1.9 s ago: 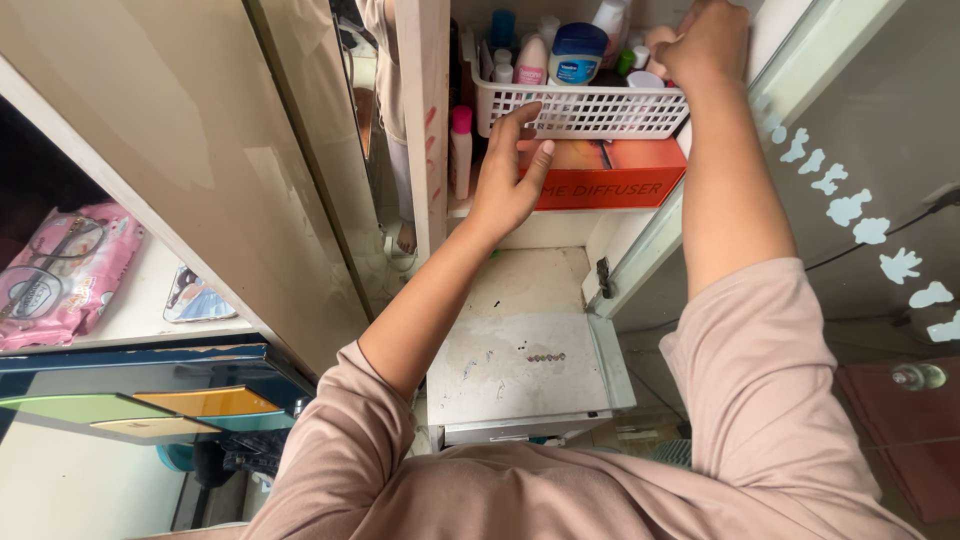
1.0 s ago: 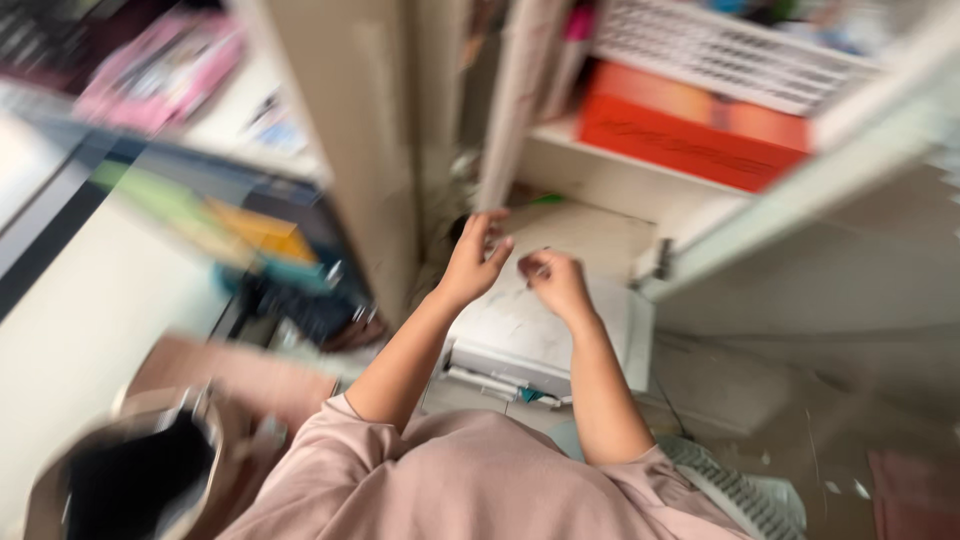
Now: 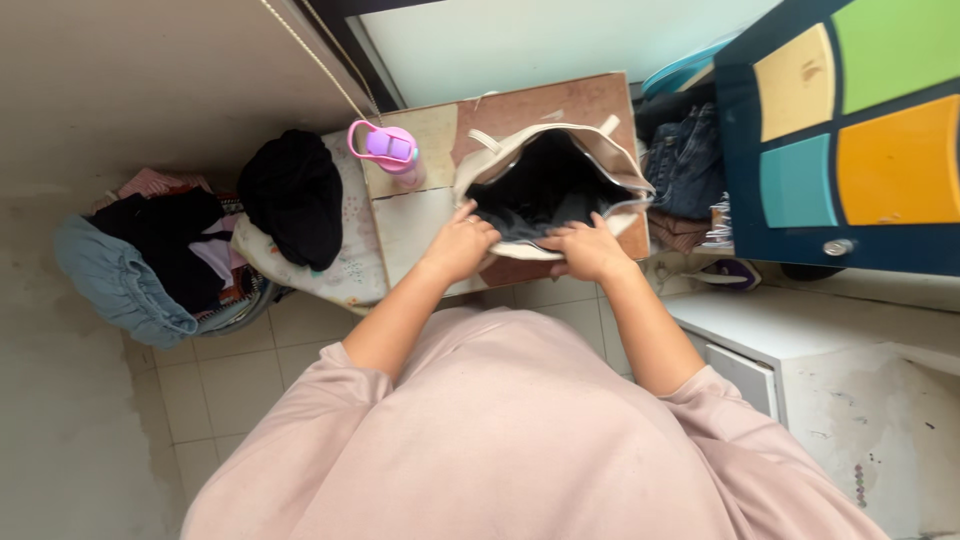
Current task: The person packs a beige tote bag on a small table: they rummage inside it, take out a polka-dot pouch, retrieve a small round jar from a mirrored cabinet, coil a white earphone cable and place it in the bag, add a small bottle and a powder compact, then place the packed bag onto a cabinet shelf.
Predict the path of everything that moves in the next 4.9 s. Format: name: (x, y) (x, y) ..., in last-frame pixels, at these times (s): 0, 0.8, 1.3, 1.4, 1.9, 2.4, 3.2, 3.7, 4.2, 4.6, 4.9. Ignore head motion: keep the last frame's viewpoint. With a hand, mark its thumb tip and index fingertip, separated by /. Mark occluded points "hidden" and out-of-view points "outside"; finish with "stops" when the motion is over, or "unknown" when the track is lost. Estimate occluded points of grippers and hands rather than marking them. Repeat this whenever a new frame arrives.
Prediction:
beige tote bag: (552, 187) (551, 202) (551, 202) (551, 202) (551, 202) (551, 202) (551, 202) (551, 202) (551, 202) (538, 198) (533, 193)
pink and purple water bottle: (394, 154) (408, 158) (444, 102) (514, 79) (873, 135) outside outside outside outside hidden hidden
left hand: (484, 256)/(487, 245) (449, 164)/(388, 154) (479, 128)/(426, 100) (545, 124)/(496, 71) (790, 219)/(825, 110) outside outside outside (698, 146)/(712, 109) (440, 212)/(437, 172) (431, 200)/(428, 176)
right hand: (557, 267)/(541, 239) (535, 232)/(530, 209) (555, 201)/(552, 172) (567, 194)/(581, 135) (795, 186)/(882, 126) outside outside outside (747, 179)/(751, 165) (630, 195)/(632, 185) (633, 190)/(639, 179)

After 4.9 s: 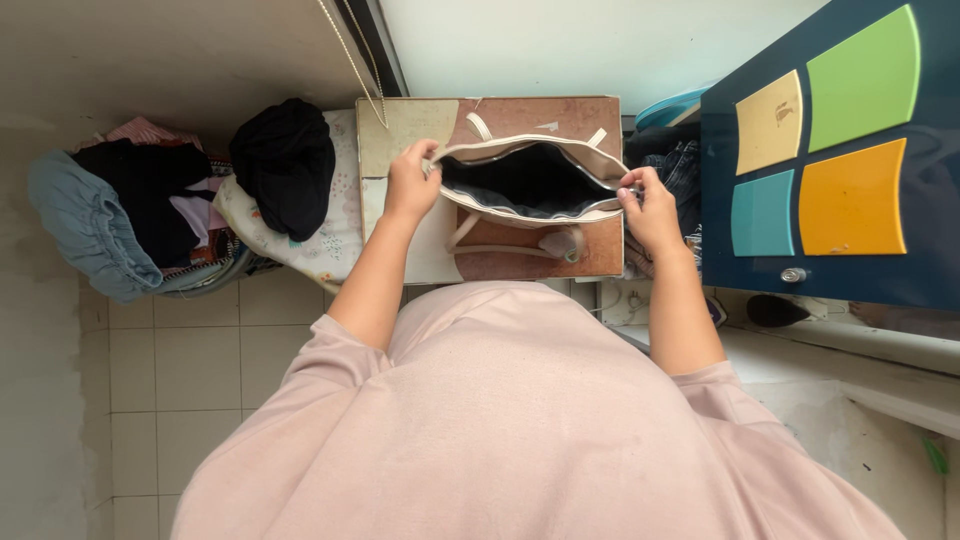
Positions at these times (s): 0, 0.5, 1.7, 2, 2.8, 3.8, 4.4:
beige tote bag: (528, 183) (511, 157) (532, 171) (532, 161) (514, 164) (515, 172) (520, 153)
left hand: (431, 169)/(432, 145) (561, 184)/(563, 169) (495, 145)/(506, 125) (453, 122)/(459, 102) (449, 150)/(464, 103) (503, 160)/(509, 155) (504, 159)/(499, 141)
right hand: (618, 193)/(625, 183) (624, 214)/(623, 196) (678, 208)/(682, 204) (682, 192)/(686, 190) (555, 191)/(564, 144) (573, 208)/(607, 169) (582, 203)/(583, 207)

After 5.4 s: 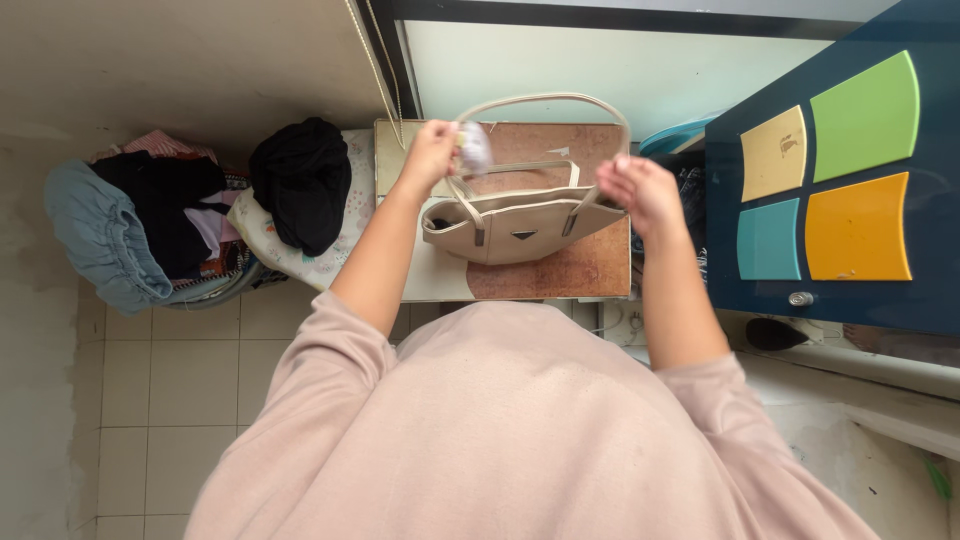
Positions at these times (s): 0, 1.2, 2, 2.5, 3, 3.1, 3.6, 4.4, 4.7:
beige tote bag: (522, 225) (758, 366) outside outside outside outside outside outside outside
left hand: (457, 128)/(460, 136) (687, 239)/(685, 240) outside outside outside outside outside outside outside
right hand: (621, 162)/(615, 165) (820, 421)/(854, 405) outside outside outside outside outside outside outside

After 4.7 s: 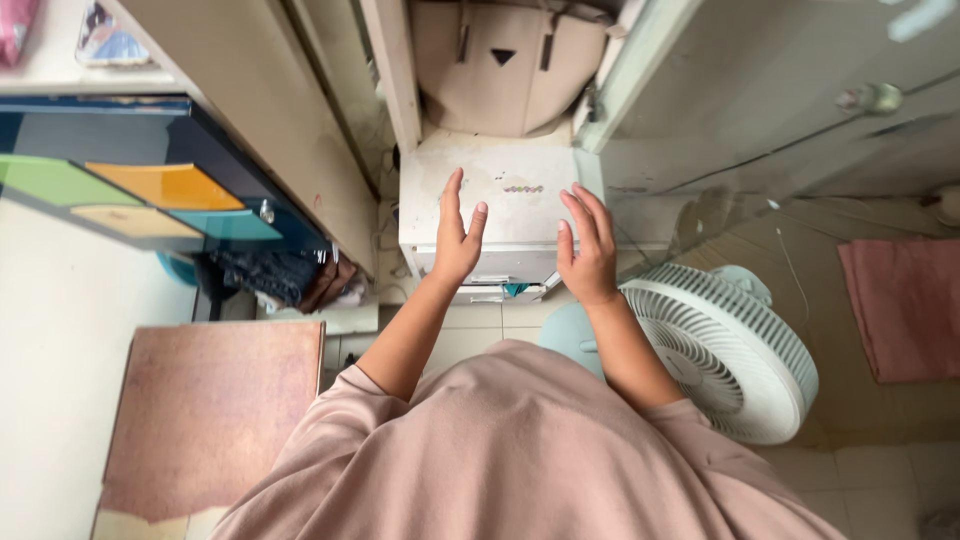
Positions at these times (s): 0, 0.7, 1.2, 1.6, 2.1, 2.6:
glass cabinet door: (773, 105) (712, 141) (565, 65) (557, 12) outside outside
left hand: (485, 205)/(462, 169) (482, 311)/(470, 267) (395, 280)/(383, 240) (354, 204)/(348, 174) (375, 134)/(369, 107) (390, 107)/(384, 80)
right hand: (565, 224)/(567, 198) (596, 289)/(637, 264) (448, 214)/(439, 179) (392, 118)/(384, 85) (399, 65)/(381, 0) (419, 60)/outside

